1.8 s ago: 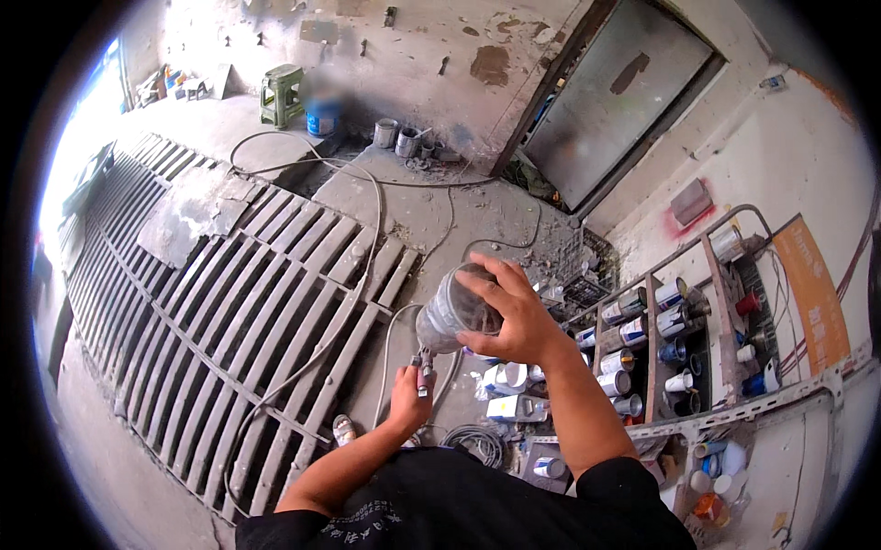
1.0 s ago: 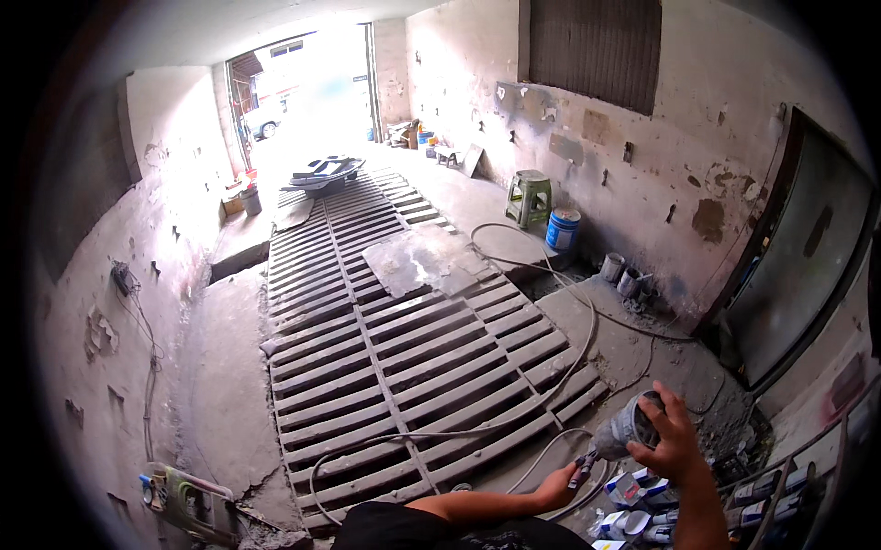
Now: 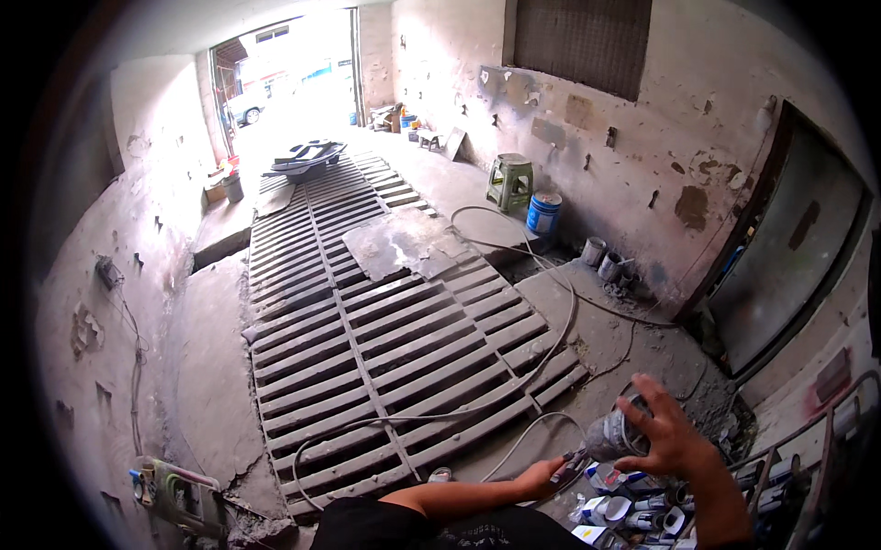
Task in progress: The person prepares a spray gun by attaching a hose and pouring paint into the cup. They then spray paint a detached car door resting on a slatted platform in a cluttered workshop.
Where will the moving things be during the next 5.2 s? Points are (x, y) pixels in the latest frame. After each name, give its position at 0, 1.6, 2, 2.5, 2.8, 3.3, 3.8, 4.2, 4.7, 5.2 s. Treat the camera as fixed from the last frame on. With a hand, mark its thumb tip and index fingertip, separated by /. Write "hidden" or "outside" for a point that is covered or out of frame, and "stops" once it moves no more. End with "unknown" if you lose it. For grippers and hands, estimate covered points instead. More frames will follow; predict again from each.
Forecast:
spray gun with paint cup: (602, 441) (413, 290) (352, 251) (318, 203) (283, 216) (246, 190) (222, 195) (224, 208) (207, 210) (208, 209)
long air hose: (496, 401) (368, 354) (308, 336) (270, 287) (246, 284) (238, 255) (234, 238) (232, 229) (206, 232) (209, 214)
left hand: (571, 472)/(567, 468) (425, 337)/(429, 335) (373, 294)/(370, 295) (332, 236)/(330, 242) (297, 228)/(297, 231) (247, 207)/(244, 204) (222, 208)/(219, 206) (163, 253)/(164, 255) (112, 270)/(115, 272) (102, 281)/(105, 281)
right hand: (617, 459)/(619, 409) (383, 266)/(382, 237) (329, 225)/(328, 204) (310, 182)/(304, 166) (296, 185)/(294, 177) (247, 227)/(247, 209) (224, 219)/(222, 213) (226, 224)/(225, 222) (206, 227)/(207, 224) (205, 226)/(205, 224)

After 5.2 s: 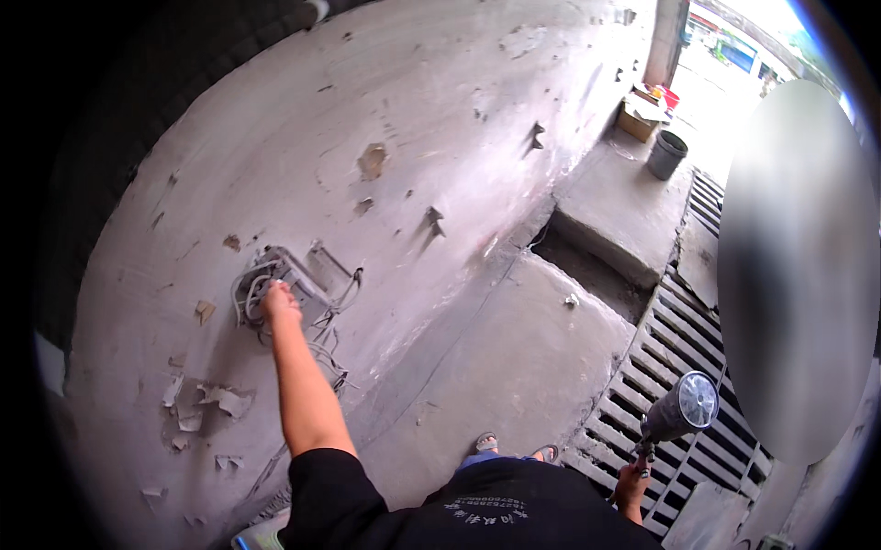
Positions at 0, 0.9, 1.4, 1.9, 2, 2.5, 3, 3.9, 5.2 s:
spray gun with paint cup: (673, 415) (717, 396) (780, 422) (812, 406) (815, 405) (843, 401) (855, 373) (870, 327) (853, 213)
long air hose: (647, 530) (722, 541) (763, 519) (809, 486) (814, 476) (837, 419) (855, 406) (871, 360) (849, 256)
left hand: (278, 277)/(288, 283) (704, 330)/(703, 352) (771, 351)/(769, 371) (801, 354)/(797, 370) (803, 351)/(799, 366) (828, 344)/(825, 355) (839, 336)/(837, 345) (850, 307)/(849, 314) (837, 270)/(834, 274)
right hand: (630, 467)/(634, 464) (705, 442)/(718, 420) (761, 436)/(763, 432) (802, 422)/(804, 419) (806, 417)/(806, 412) (836, 401)/(835, 399) (852, 384)/(850, 384) (869, 339)/(867, 341) (853, 227)/(852, 230)

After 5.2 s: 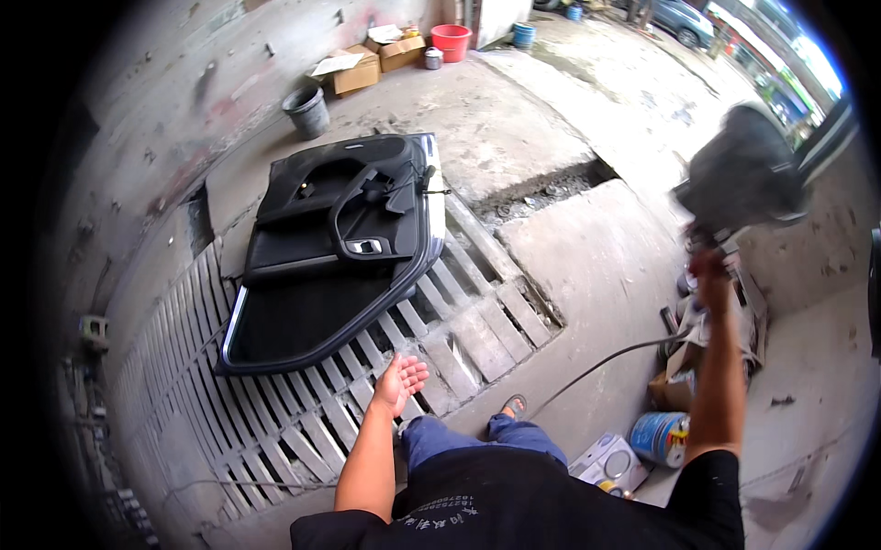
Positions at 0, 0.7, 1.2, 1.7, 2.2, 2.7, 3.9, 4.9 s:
spray gun with paint cup: (734, 186) (487, 278) (503, 178) (499, 146) (461, 145) (447, 159) (457, 206) (460, 183)
long air hose: (606, 360) (596, 249) (573, 191) (558, 158) (513, 176) (510, 188) hidden (511, 193)
left hand: (396, 350)/(415, 358) (447, 246)/(468, 253) (467, 186)/(471, 189) (464, 175)/(471, 185) (452, 187)/(436, 184) (451, 197)/(435, 190) (453, 256)/(438, 246) (449, 211)/(436, 200)
right hand: (711, 250)/(703, 263) (539, 281)/(523, 266) (540, 195)/(531, 192) (521, 158)/(527, 162) (475, 160)/(474, 168) (464, 176)/(464, 179) (483, 210)/(474, 208) (480, 196)/(476, 194)

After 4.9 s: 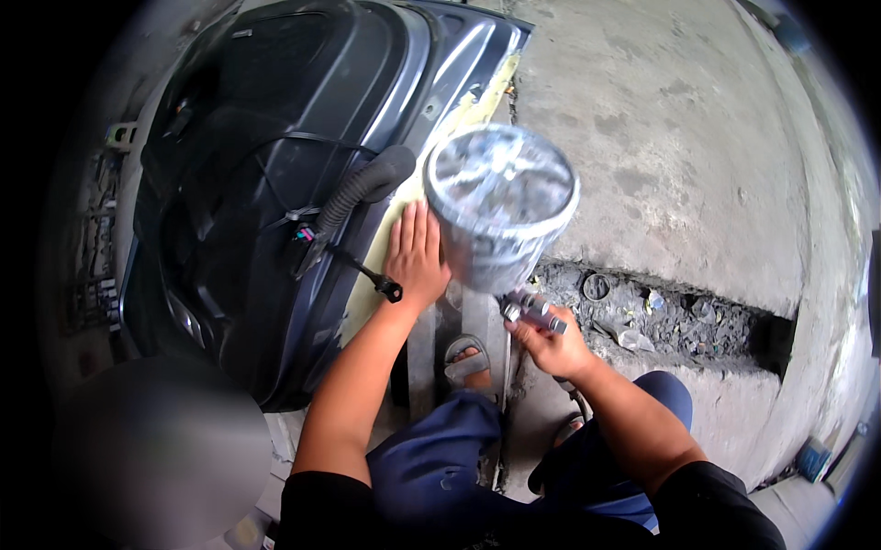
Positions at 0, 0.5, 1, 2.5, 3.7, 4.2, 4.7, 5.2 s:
spray gun with paint cup: (500, 234) (505, 203) (555, 164) (619, 131) (511, 205) (470, 239) (461, 279) (444, 288)
long air hose: (582, 406) (594, 401) (599, 397) (619, 387) (591, 421) (583, 415) hidden hidden
left hand: (445, 262)/(428, 218) (417, 327)/(401, 284) (479, 222)/(451, 179) (513, 114)/(519, 73) (452, 243)/(414, 208) (380, 368)/(360, 328) (387, 349)/(372, 309) (396, 331)/(380, 290)
right hand: (513, 327)/(513, 306) (521, 307)/(525, 297) (546, 273)/(549, 269) (583, 246)/(587, 251) (518, 311)/(524, 311) (500, 340)/(499, 328) (499, 371)/(501, 355) (487, 380)/(490, 370)

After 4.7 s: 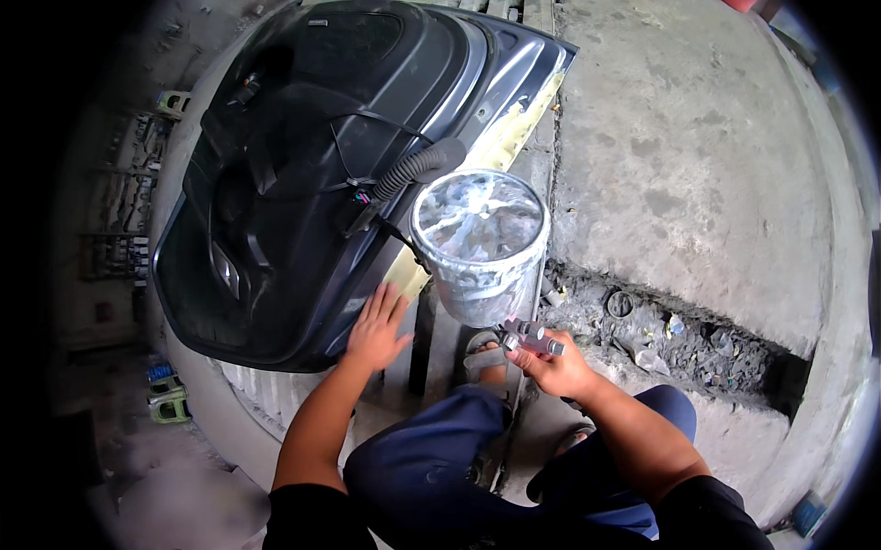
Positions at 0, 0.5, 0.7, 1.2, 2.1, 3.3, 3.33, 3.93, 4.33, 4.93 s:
spray gun with paint cup: (485, 268) (469, 276) (449, 294) (451, 298) (488, 266) (548, 191) (547, 193) (471, 242) (450, 261) (451, 264)
long air hose: hidden hidden hidden hidden (572, 415) (589, 407) (589, 408) hidden hidden hidden
left hand: (408, 334)/(399, 295) (419, 319)/(409, 278) (383, 363)/(372, 325) (392, 358)/(377, 320) (432, 308)/(423, 265) (441, 258)/(446, 230) (438, 263)/(444, 235) (405, 309)/(401, 275) stops
right hand: (510, 356)/(514, 344) (498, 366)/(502, 358) (495, 372)/(499, 361) (493, 376)/(493, 361) (509, 353)/(513, 342) (536, 289)/(545, 298) (535, 291)/(545, 299) (502, 335)/(509, 327) (492, 347)/(497, 337) (494, 348)/(500, 338)

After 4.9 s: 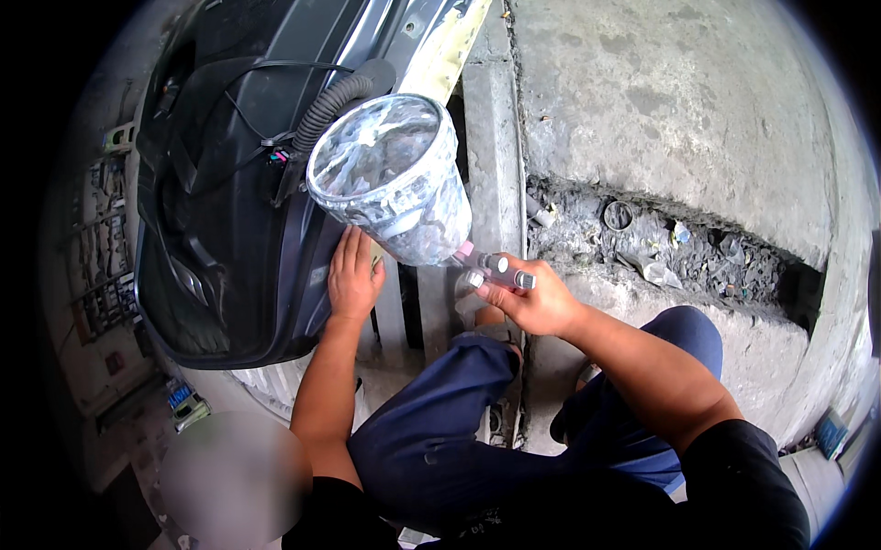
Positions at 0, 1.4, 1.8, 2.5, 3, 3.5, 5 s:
spray gun with paint cup: (412, 202) (408, 201) (405, 205) (431, 209) (440, 211) (520, 133) (622, 81)
long air hose: hidden hidden hidden hidden hidden (605, 346) (643, 328)
left hand: (375, 264)/(364, 233) (378, 263)/(358, 233) (373, 267)/(359, 238) (404, 245)/(390, 214) (380, 318)/(357, 276) (434, 216)/(399, 174) (491, 67)/(459, 26)
right hand: (481, 291)/(487, 276) (486, 292)/(488, 276) (483, 295)/(483, 273) (487, 300)/(490, 286) (494, 302)/(491, 284) (524, 240)/(537, 252) (592, 194)/(596, 177)

